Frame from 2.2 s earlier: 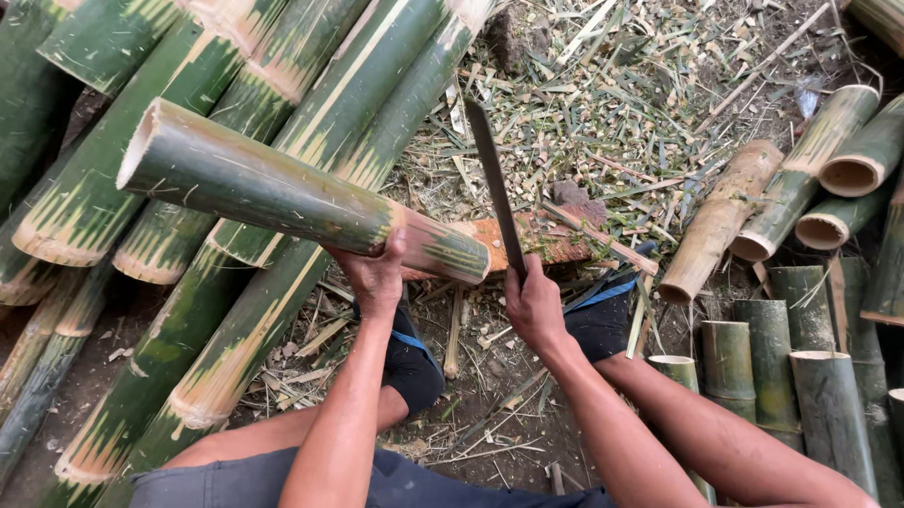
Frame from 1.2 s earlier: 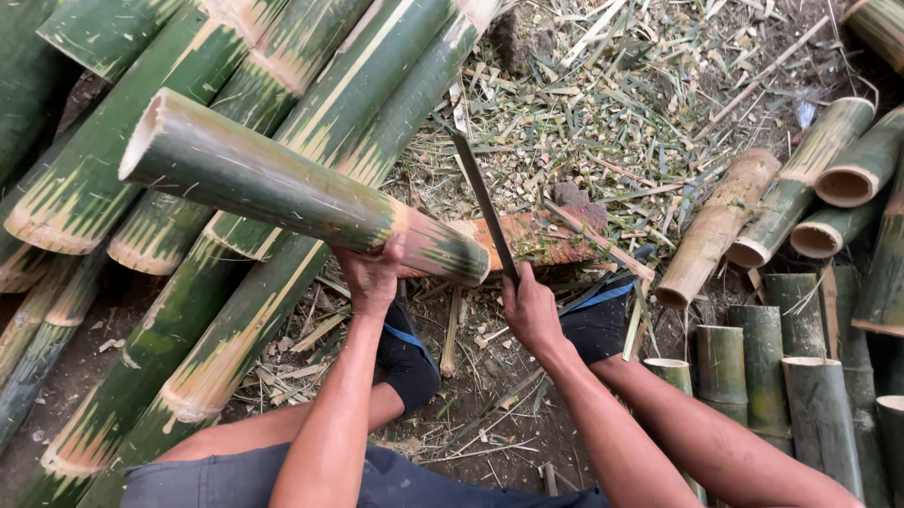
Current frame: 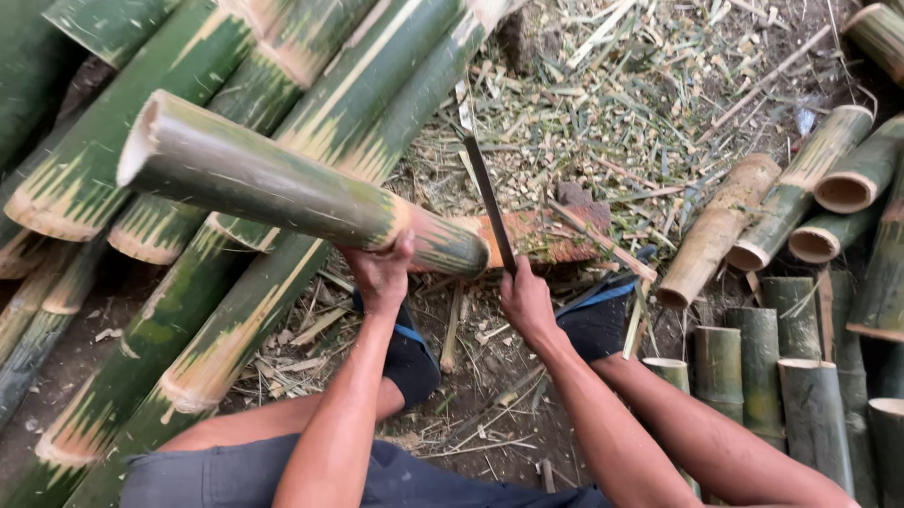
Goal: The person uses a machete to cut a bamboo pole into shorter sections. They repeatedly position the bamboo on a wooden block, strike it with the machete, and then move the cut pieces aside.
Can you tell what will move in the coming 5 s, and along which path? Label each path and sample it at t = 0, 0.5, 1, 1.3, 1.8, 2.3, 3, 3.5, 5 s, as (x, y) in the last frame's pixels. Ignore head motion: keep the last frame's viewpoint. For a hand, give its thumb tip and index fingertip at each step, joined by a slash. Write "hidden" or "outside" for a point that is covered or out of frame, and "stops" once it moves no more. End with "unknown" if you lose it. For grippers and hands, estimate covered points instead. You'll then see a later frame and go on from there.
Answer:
machete with blue handle: (492, 212) (495, 211) (502, 228) (501, 212) (504, 217) (503, 225) (516, 188) (499, 199) (513, 198)
left hand: (412, 239)/(333, 211) (414, 243)/(354, 212) (416, 246)/(353, 210) (413, 245)/(353, 214) (414, 241)/(333, 215) (417, 241)/(332, 218) (413, 244)/(350, 218) (423, 251)/(344, 217) (410, 245)/(330, 221)

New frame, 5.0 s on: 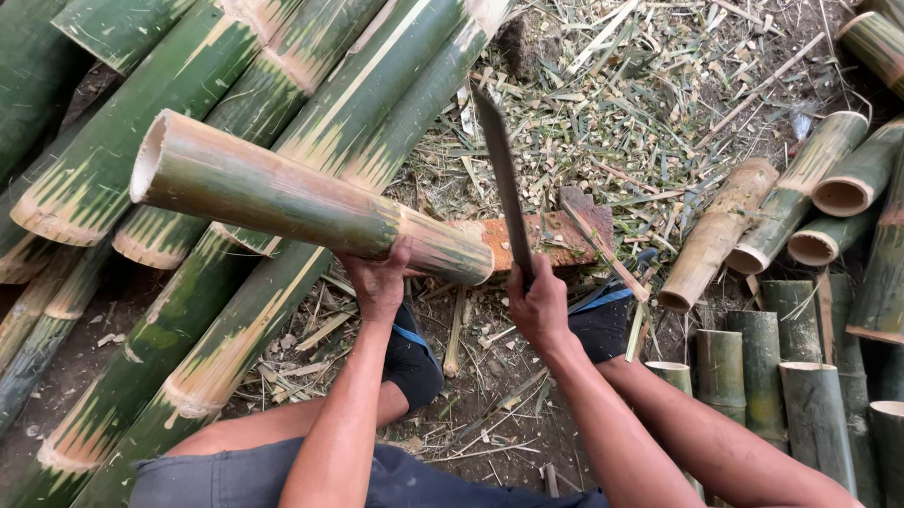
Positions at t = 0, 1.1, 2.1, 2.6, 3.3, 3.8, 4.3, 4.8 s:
green hollow bamboo section: (311, 206) (310, 198) (319, 210) (320, 202) (336, 194) (325, 202) (325, 200) (328, 206)
machete with blue handle: (508, 198) (501, 228) (503, 237) (495, 243) (510, 259) (498, 231) (497, 219) (508, 221)
left hand: (406, 243)/(326, 220) (410, 241)/(323, 217) (412, 253)/(336, 217) (414, 255)/(356, 211) (421, 236)/(337, 204) (417, 234)/(327, 220) (421, 238)/(346, 210) (420, 235)/(342, 210)
right hand: (516, 269)/(523, 271) (512, 287)/(521, 285) (512, 278)/(519, 268) (514, 290)/(520, 284) (514, 306)/(525, 299) (514, 283)/(523, 279) stops

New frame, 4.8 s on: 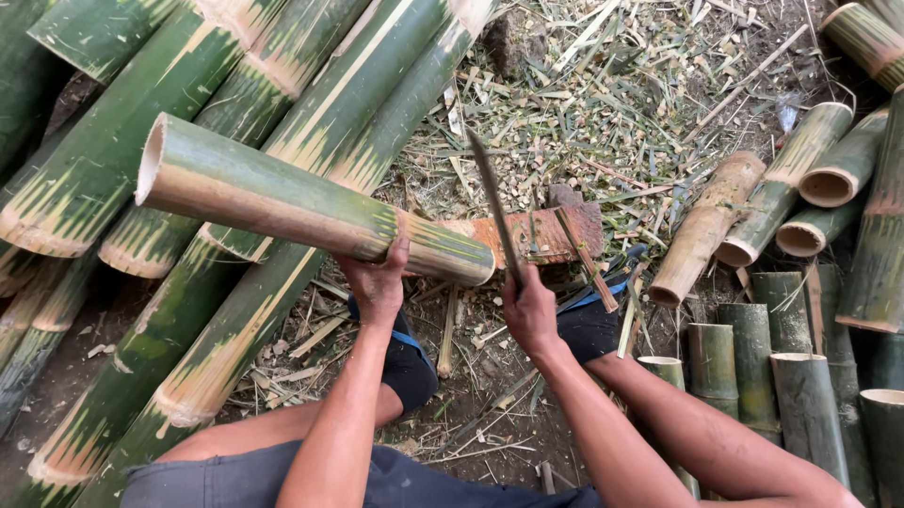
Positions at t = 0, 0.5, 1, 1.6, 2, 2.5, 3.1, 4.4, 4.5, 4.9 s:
machete with blue handle: (499, 219) (510, 210) (502, 213) (506, 206) (498, 228) (490, 237) (487, 241) (495, 235) (491, 221) (486, 230)
left hand: (409, 236)/(330, 213) (407, 242)/(358, 217) (418, 251)/(369, 211) (406, 241)/(355, 210) (408, 245)/(354, 206) (410, 252)/(388, 221) (401, 253)/(334, 208) (404, 249)/(376, 226) (402, 252)/(382, 229) (412, 255)/(378, 213)

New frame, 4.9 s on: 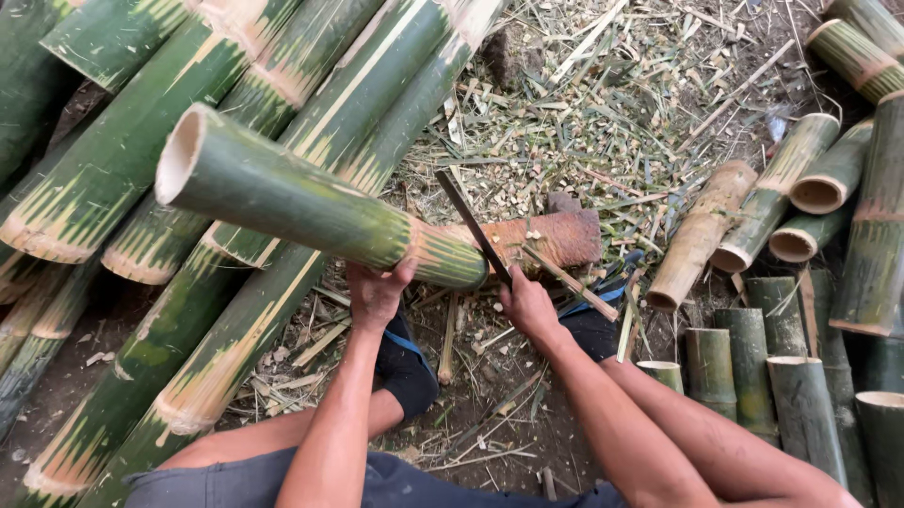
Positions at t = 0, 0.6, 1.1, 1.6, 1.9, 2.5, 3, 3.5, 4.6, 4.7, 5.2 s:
green hollow bamboo section: (319, 209) (310, 210) (308, 215) (312, 215) (308, 210) (307, 218) (303, 230) (317, 225) (314, 236) stops
machete with blue handle: (480, 238) (509, 208) (499, 204) (495, 200) (487, 245) (513, 196) (488, 211) (476, 210) (497, 237) (488, 226) (506, 274)
left hand: (409, 262)/(374, 222) (408, 249)/(327, 227) (402, 257)/(338, 230) (405, 266)/(354, 228) (396, 261)/(338, 224) (406, 254)/(356, 226) (401, 265)/(377, 241) (414, 279)/(384, 236) (405, 270)/(355, 234) (403, 268)/(382, 246) (377, 258)/(344, 239)
right hand: (501, 281)/(511, 274) (511, 278)/(519, 275) (506, 275)/(515, 271) (506, 270)/(513, 270) (504, 290)/(513, 285) (510, 273)/(521, 270) (504, 282)/(514, 279) (497, 277)/(503, 277) (502, 280)/(511, 273) (503, 284)/(514, 280) (512, 295)/(512, 301)

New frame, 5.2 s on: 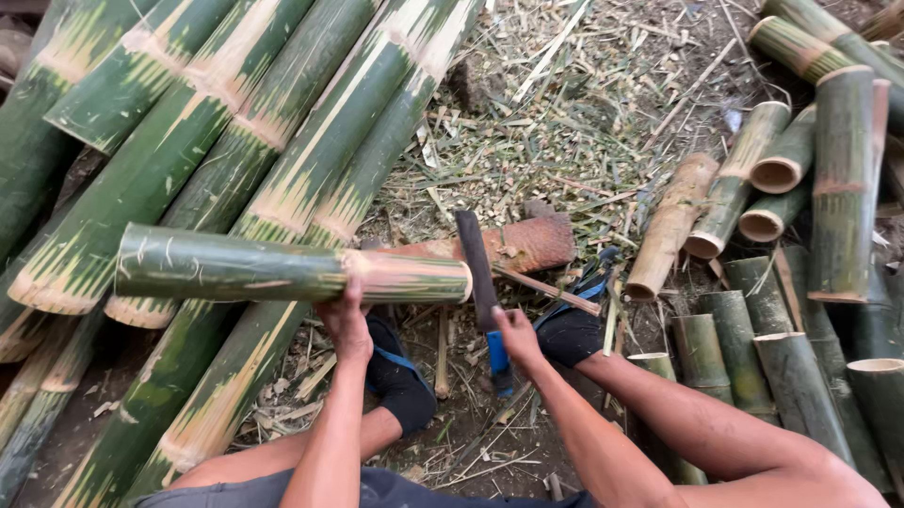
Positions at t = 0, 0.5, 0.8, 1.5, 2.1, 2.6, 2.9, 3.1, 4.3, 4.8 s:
green hollow bamboo section: (294, 272) (419, 266) (510, 247) (353, 250) (347, 239) (328, 225) (305, 230) (291, 226) (285, 241) (290, 244)
machete with blue handle: (483, 286) (488, 299) (488, 299) (472, 292) (475, 288) (490, 290) (488, 292) (480, 237) (469, 228) (462, 229)
thin tan bamboo strip: (548, 289) (605, 132) (554, 137) stops
left hand: (355, 284)/(326, 271) (384, 261)/(412, 246) (478, 262)/(495, 270) (425, 282)/(373, 253) (421, 277)/(364, 239) (411, 264)/(344, 235) (380, 254)/(315, 234) (369, 257)/(312, 233) (366, 271)/(325, 247) (369, 280)/(346, 254)
right hand: (495, 307)/(498, 313) (546, 234)/(555, 203) (532, 302)/(531, 269) (477, 319)/(490, 302) (481, 335)/(490, 321) (494, 335)/(503, 327) (493, 332)/(501, 324) (491, 307)/(500, 296) (483, 296)/(491, 290) (482, 293)/(487, 292)

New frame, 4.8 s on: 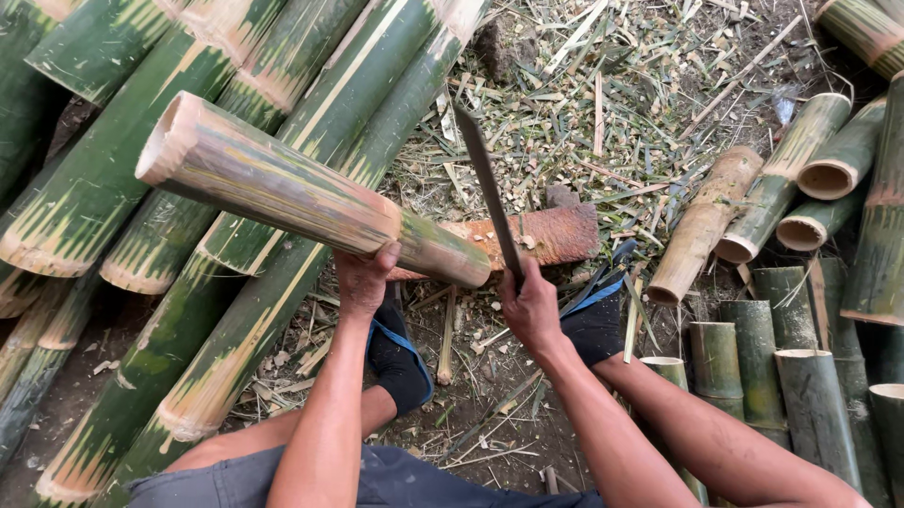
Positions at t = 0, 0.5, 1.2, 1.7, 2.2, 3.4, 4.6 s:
machete with blue handle: (493, 202) (502, 247) (503, 215) (499, 214) (483, 215) (491, 225) (512, 200)
left hand: (394, 246)/(370, 215) (403, 238)/(330, 210) (406, 243)/(338, 219) (405, 248)/(349, 220) (415, 253)/(366, 220) (413, 252)/(379, 214) (405, 243)/(349, 210)
right hand: (508, 272)/(513, 270) (511, 300)/(521, 296) (517, 286)/(524, 284) (517, 283)/(522, 279) (506, 278)/(516, 279) (513, 282)/(522, 281) (521, 275)/(530, 273)

